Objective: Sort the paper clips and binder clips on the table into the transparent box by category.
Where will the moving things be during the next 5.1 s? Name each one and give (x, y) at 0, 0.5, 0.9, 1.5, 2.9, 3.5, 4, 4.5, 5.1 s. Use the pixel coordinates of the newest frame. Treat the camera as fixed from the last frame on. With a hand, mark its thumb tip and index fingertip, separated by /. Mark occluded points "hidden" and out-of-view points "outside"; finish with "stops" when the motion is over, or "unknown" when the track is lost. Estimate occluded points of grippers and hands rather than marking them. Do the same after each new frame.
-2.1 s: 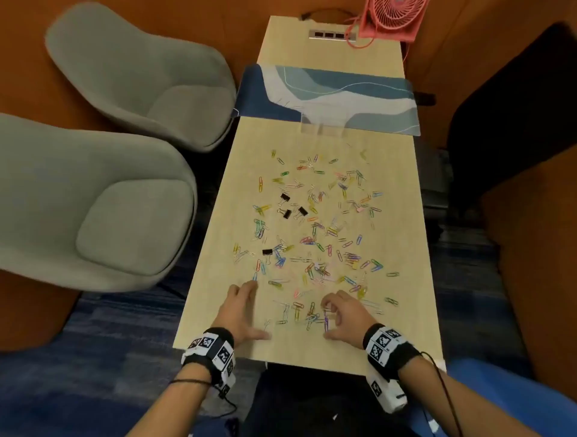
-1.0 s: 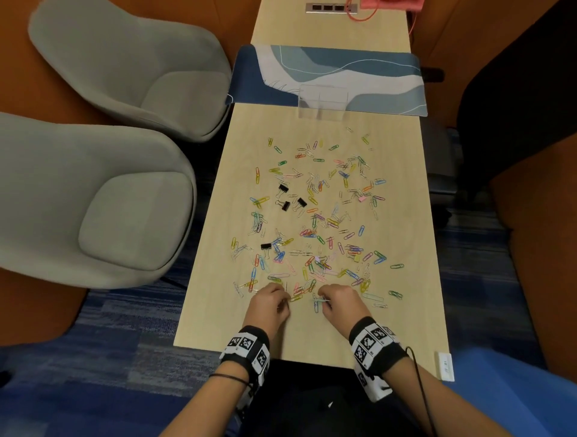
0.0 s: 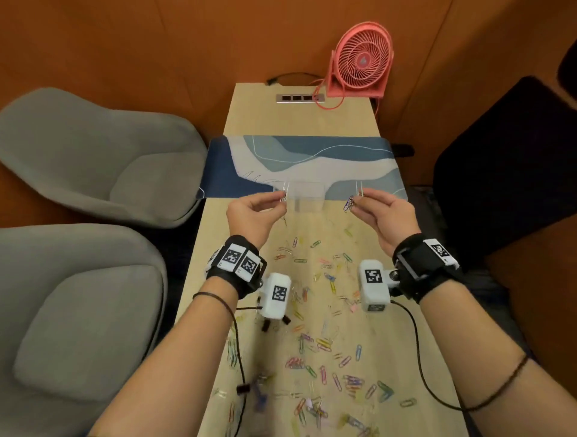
white paper clips: (286, 190) (312, 174) hidden hidden hidden hidden hidden hidden hidden
bunch of dark and white paper clips: (351, 202) (330, 178) (321, 184) (305, 206) stops
yellow paper clips: hidden hidden hidden hidden hidden outside (257, 422) (240, 324) (288, 175)
pink paper clips: hidden hidden hidden hidden hidden hidden hidden (326, 334) (331, 168)
left hand: (286, 205)/(282, 195) (310, 182)/(311, 175) (302, 191)/(306, 185) (281, 233)/(289, 226) outside/(265, 424) outside (256, 429)/(259, 419) (243, 330)/(243, 321) (293, 182)/(291, 177)
right hand: (357, 201)/(360, 192) (334, 174)/(337, 169) (323, 179)/(323, 174) (317, 199)/(313, 199) outside outside outside (327, 348)/(327, 332) (330, 174)/(332, 169)

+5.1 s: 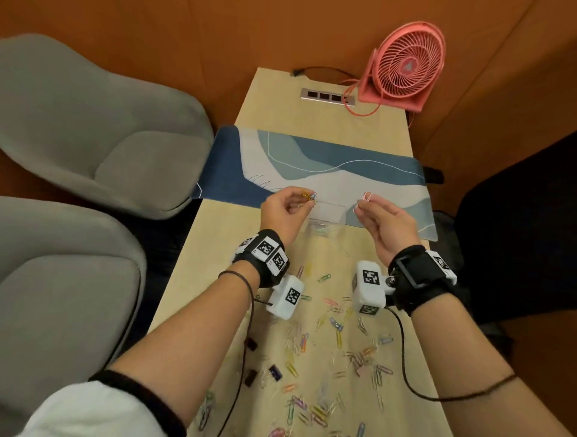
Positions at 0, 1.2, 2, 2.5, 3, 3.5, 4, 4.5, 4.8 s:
orange paper clips: hidden hidden hidden hidden outside outside (314, 224) (328, 216) (325, 217)
bunch of pale paper clips: hidden hidden hidden hidden outside outside (375, 235) (358, 213) (334, 206)
left hand: (312, 204)/(311, 197) (316, 263)/(316, 259) outside outside outside outside (320, 231)/(318, 225) (327, 220)/(330, 216) (320, 214)/(328, 212)
right hand: (363, 204)/(365, 197) (345, 244)/(342, 238) outside outside outside outside (376, 232)/(395, 225) (364, 204)/(370, 194) (338, 201)/(336, 194)

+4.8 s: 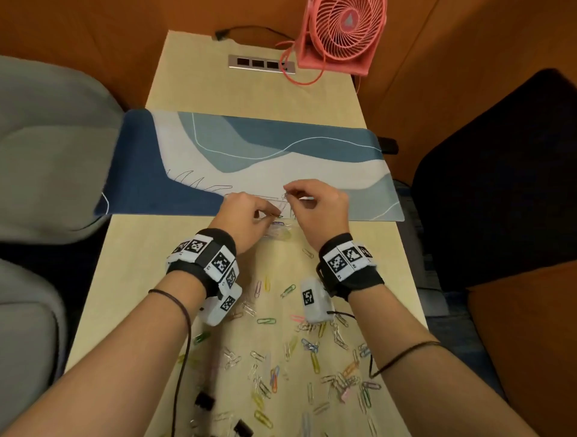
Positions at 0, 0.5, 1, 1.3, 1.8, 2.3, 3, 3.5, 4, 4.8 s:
bunch of pale paper clips: (288, 204) (279, 215) hidden hidden hidden hidden hidden hidden hidden hidden
green paper clips: hidden hidden hidden hidden hidden hidden outside outside (235, 375) (286, 213)
bunch of yellow-green paper clips: hidden hidden hidden hidden hidden hidden outside outside (351, 393) (318, 194)
left hand: (272, 215)/(281, 210) (254, 218)/(259, 211) (265, 377)/(269, 360) outside outside outside outside outside (241, 387)/(234, 379) (284, 211)/(279, 209)
right hand: (291, 196)/(288, 188) (278, 215)/(273, 213) (313, 302)/(307, 288) outside outside outside outside outside (359, 408)/(360, 386) (319, 199)/(324, 194)

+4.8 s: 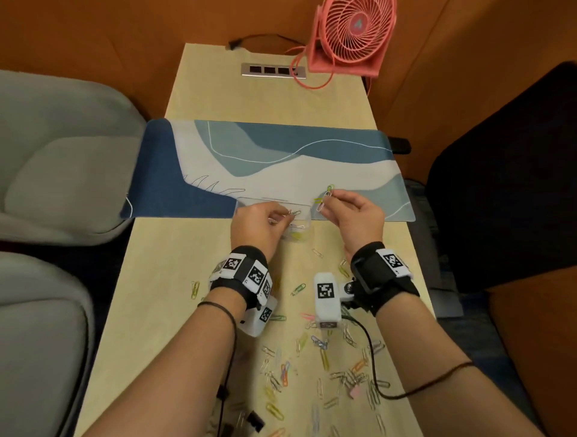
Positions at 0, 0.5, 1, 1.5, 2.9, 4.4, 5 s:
bunch of yellow-green paper clips: (325, 196) (285, 204) hidden hidden hidden hidden hidden
red and pink paper clips: hidden hidden hidden hidden outside (253, 360) (293, 207)
silver paper clips: hidden hidden hidden hidden hidden (312, 387) (313, 207)
left hand: (292, 213)/(288, 211) (264, 216)/(269, 212) (268, 274)/(263, 260) outside outside (253, 374)/(249, 375) (296, 214)/(294, 212)
right hand: (325, 200)/(330, 195) (294, 212)/(289, 208) (294, 230)/(289, 221) outside outside (318, 399)/(320, 392) (320, 204)/(320, 205)

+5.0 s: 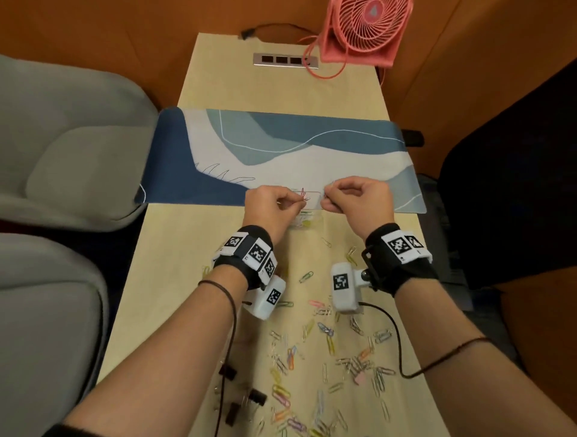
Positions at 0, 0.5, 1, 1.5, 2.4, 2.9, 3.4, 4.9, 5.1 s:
bunch of blue paper clips: outside outside outside outside outside outside outside outside (208, 425)
left hand: (305, 201)/(304, 200) (285, 220)/(283, 219) outside/(235, 433) outside outside outside outside outside (212, 430)/(209, 412)
right hand: (330, 191)/(330, 192) (294, 204)/(295, 195) (388, 425)/(389, 410) outside outside outside outside outside outside

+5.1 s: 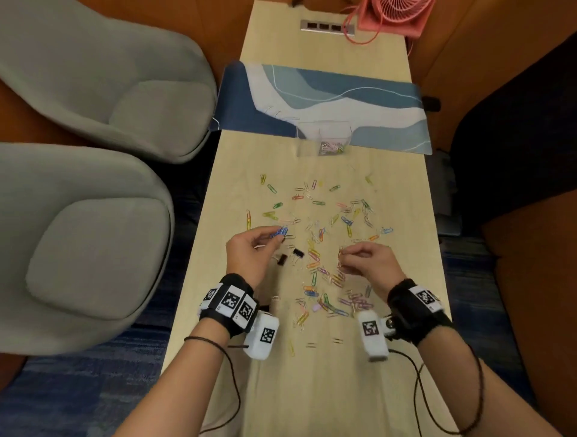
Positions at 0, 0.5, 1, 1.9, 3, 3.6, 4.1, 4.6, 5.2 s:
bunch of blue paper clips: (281, 232) (320, 119) (339, 124) (333, 142) hidden hidden hidden hidden hidden
bunch of mixed-color paper clips: (342, 259) (354, 135) (358, 121) hidden hidden hidden hidden hidden hidden
small lilac binder clip: (316, 308) (316, 308) (316, 308) (316, 308) hidden (317, 298) (395, 307) stops
left hand: (282, 238)/(280, 230) (318, 125)/(320, 118) (338, 129)/(339, 122) (312, 178)/(318, 174) (319, 313)/(323, 307) (320, 307)/(329, 285) (387, 310)/(402, 299) (311, 360)/(290, 308) (307, 331)/(307, 326)
right hand: (341, 262)/(343, 258) (358, 130)/(362, 129) (355, 124)/(359, 122) (347, 153)/(341, 151) (353, 331)/(350, 328) (403, 320)/(399, 308) (381, 360)/(372, 360) (371, 329)/(354, 299) (370, 353)/(352, 329)

